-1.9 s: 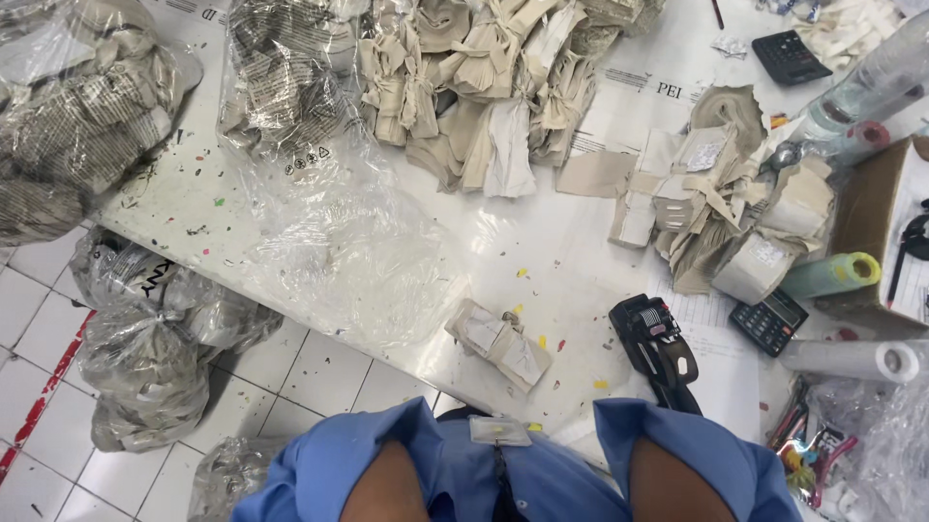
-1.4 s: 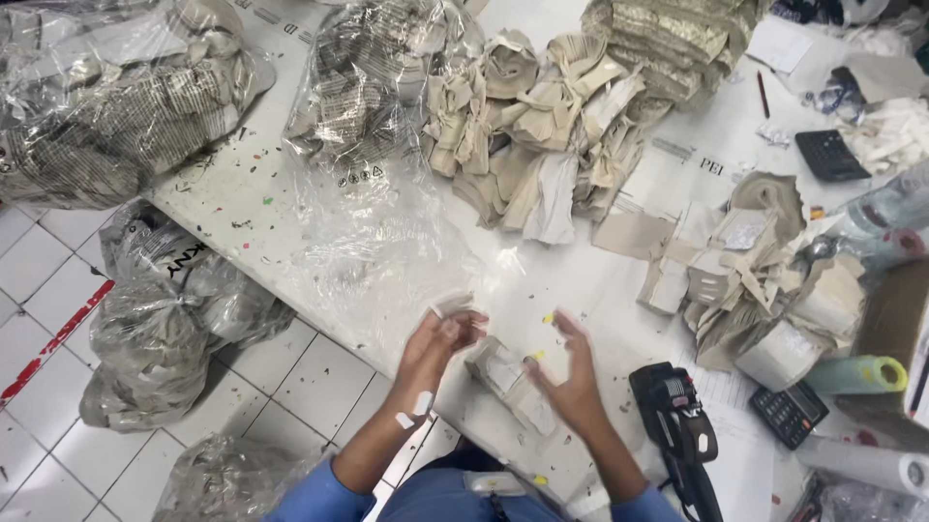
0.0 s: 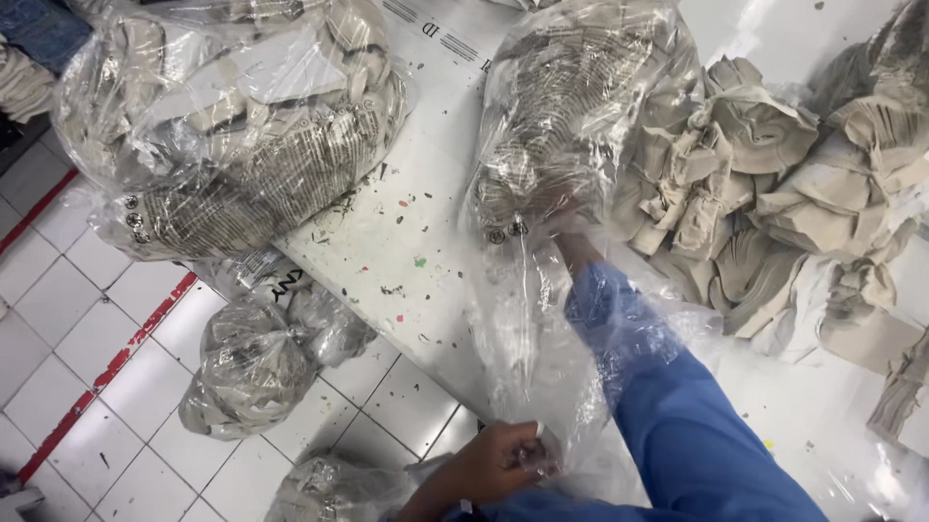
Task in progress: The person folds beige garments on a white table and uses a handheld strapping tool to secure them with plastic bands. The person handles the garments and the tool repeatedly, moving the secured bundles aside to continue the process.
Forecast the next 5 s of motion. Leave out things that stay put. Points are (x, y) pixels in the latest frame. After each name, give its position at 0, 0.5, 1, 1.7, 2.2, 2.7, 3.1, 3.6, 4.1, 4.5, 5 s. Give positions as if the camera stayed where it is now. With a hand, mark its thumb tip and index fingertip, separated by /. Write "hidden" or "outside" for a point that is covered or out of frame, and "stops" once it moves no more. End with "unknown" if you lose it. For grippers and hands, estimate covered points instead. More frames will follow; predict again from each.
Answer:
clear plastic bag of fabric bundles: (559, 218) (555, 306) (677, 376) stops
narrow beige fabric bundle: hidden (707, 521) outside outside (871, 520) (783, 514) outside outside outside (784, 513) hidden
left hand: (557, 479)/(553, 472) (524, 358)/(521, 348) outside outside outside/(841, 516) (814, 494)/(773, 486) (826, 506)/(782, 487) outside outside outside unknown
right hand: (551, 227)/(553, 237) outside/(707, 501) outside (891, 506)/(924, 516) outside outside outside outside outside outside outside

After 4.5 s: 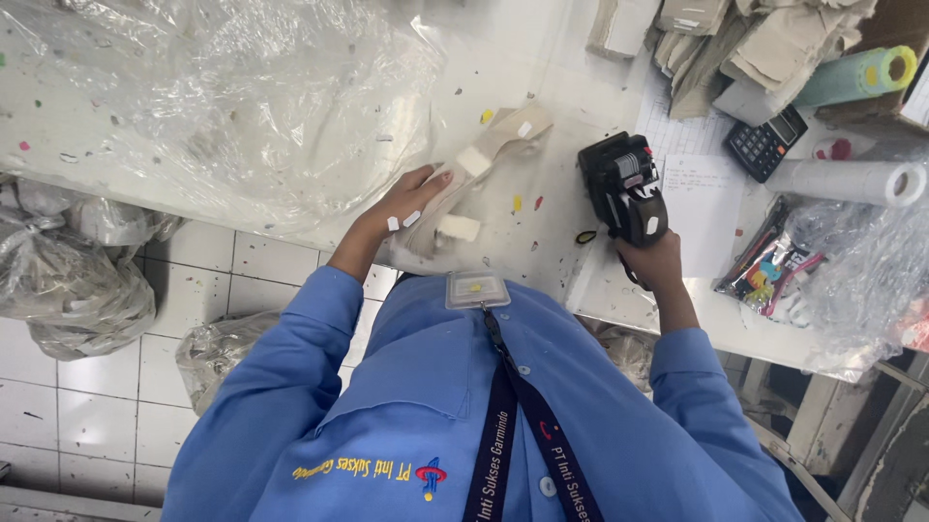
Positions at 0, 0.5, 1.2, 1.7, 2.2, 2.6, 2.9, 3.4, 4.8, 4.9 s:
black handheld label gun: (624, 188) (627, 193) (623, 194) (601, 217) (562, 173) (561, 236) (556, 230) (568, 229) (510, 201) (514, 195)
right hand: (612, 249)/(635, 250) (624, 244)/(633, 242) (746, 210)/(692, 216) (715, 234)/(675, 242) (627, 286)/(675, 203) (651, 228)/(650, 211) (637, 237)/(644, 199) (680, 240)/(677, 212) (531, 284)/(534, 210) (498, 263)/(528, 202)

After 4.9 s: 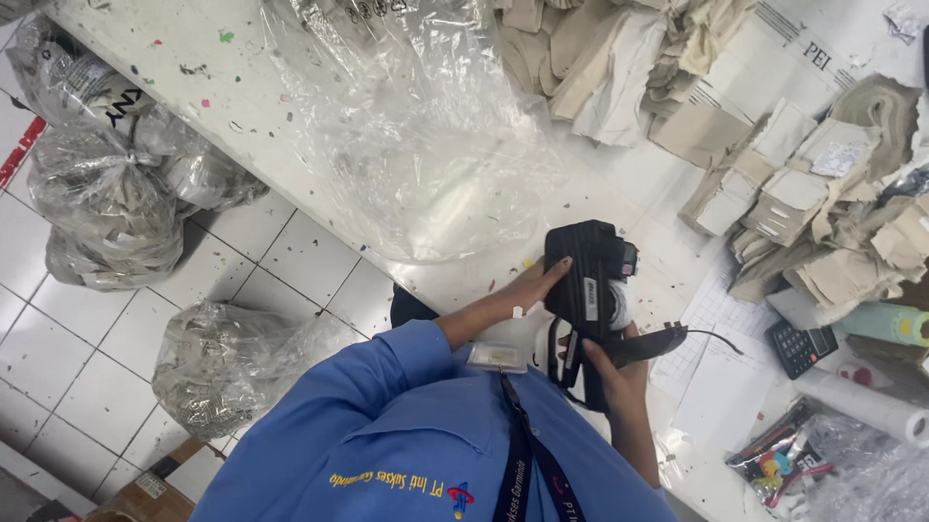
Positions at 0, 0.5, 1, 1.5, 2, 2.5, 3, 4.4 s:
black handheld label gun: (592, 302) (658, 289) (677, 280) stops
clear plastic bag of fabric bundles: (414, 116) (373, 60) outside outside (337, 78) (326, 126) stops
tied beige fabric bundle with white tag: hidden hidden hidden hidden (508, 283) (525, 208) stops
short beige fabric bundle: hidden hidden hidden hidden (578, 275) (553, 242) (575, 245) (590, 94)
left hand: (576, 267)/(566, 264) (282, 126)/(290, 96) (321, 153)/(292, 130) (306, 155)/(294, 127) (224, 107)/(228, 97) (489, 241)/(486, 230) (553, 310)/(548, 274) (595, 133)/(586, 97)
right hand: (575, 356)/(615, 314) (636, 287)/(683, 311) (387, 66)/(361, 40) outside (538, 260)/(542, 249) (571, 291)/(569, 285) (636, 318)/(692, 313) (696, 290)/(718, 261)

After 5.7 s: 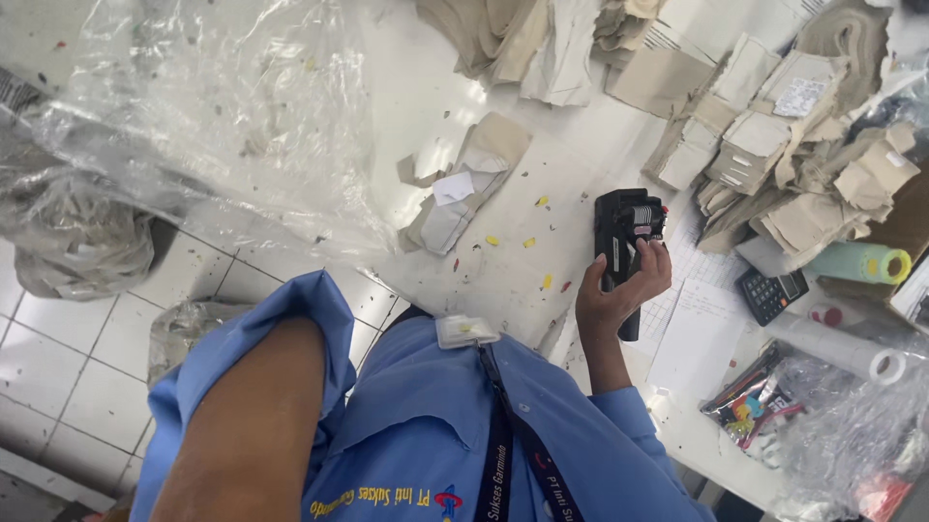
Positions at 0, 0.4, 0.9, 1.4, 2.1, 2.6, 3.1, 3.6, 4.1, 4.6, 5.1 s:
clear plastic bag of fabric bundles: (211, 116) (211, 116) (197, 90) (161, 25) (183, 21) outside outside outside outside (241, 106) (241, 106)
tied beige fabric bundle with white tag: (464, 184) (464, 184) (463, 161) (461, 132) (461, 132) (461, 132) (461, 132) (461, 132) (461, 132) (476, 134) (510, 259)
thick tied beige fabric bundle: hidden hidden hidden hidden hidden hidden hidden hidden (251, 91) (71, 308) (325, 169)
right hand: (607, 264)/(639, 249) (517, 286)/(533, 268) (390, 225)/(406, 182) (229, 163)/(225, 130) (193, 26)/(205, 31) (39, 116)/(45, 117) (182, 91)/(178, 83) (271, 144)/(277, 155) (310, 113)/(312, 105) (376, 170)/(389, 149) (473, 326)/(497, 299)

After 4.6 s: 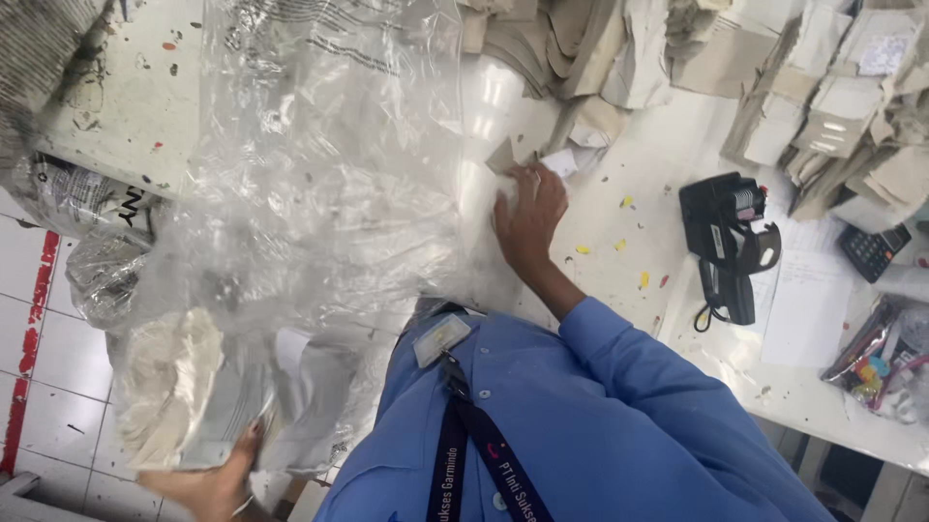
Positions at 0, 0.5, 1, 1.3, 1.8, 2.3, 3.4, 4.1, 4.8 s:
tied beige fabric bundle with white tag: (566, 152) (605, 266) (628, 270) (575, 253) (586, 256) (599, 262) (603, 270) (589, 276) (606, 278)
thick tied beige fabric bundle: (218, 391) (450, 232) (490, 219) stops
left hand: (288, 458)/(182, 438) (473, 296)/(424, 275) (655, 310)/(634, 258) (593, 304)/(560, 275) (610, 290)/(571, 277) (617, 314)/(617, 310) (626, 328)/(641, 311) (612, 315)/(618, 284) (670, 341)/(646, 297)
right hand: (489, 208)/(500, 185) (587, 337)/(614, 308) (712, 270)/(773, 232) (609, 304)/(627, 267) (636, 297)/(629, 276) (665, 309)/(656, 306) (632, 309)/(639, 297) (615, 318)/(625, 282) (794, 281)/(789, 287)

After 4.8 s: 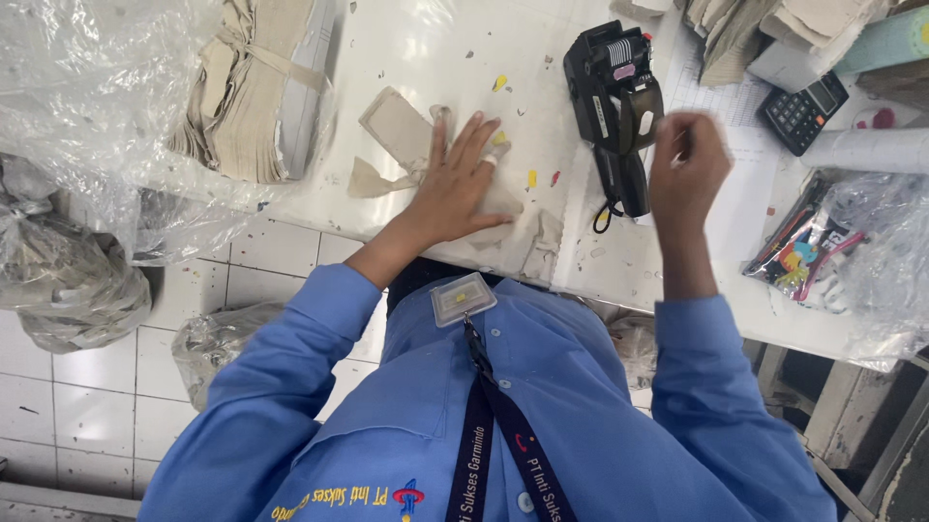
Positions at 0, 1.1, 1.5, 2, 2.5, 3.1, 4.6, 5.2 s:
black handheld label gun: (614, 110) (654, 74) (625, 112) (542, 272) (538, 289) (542, 278) (569, 206) (608, 207)
tied beige fabric bundle with white tag: (428, 157) (445, 134) (447, 164) (431, 158) (426, 162) (426, 159) stops
left hand: (518, 229)/(487, 179) (660, 110)/(636, 44) (502, 226)/(487, 215) (484, 219)/(468, 215) (474, 200)/(469, 222) (475, 199)/(467, 217) (581, 244)/(574, 195) (514, 206)/(505, 194)
right hand: (655, 131)/(650, 140) (668, 35)/(653, 29) (599, 178)/(616, 185) (556, 332)/(563, 315) (561, 340)/(560, 322) (557, 327)/(556, 310) (627, 247)/(637, 249) (579, 287)/(574, 278)

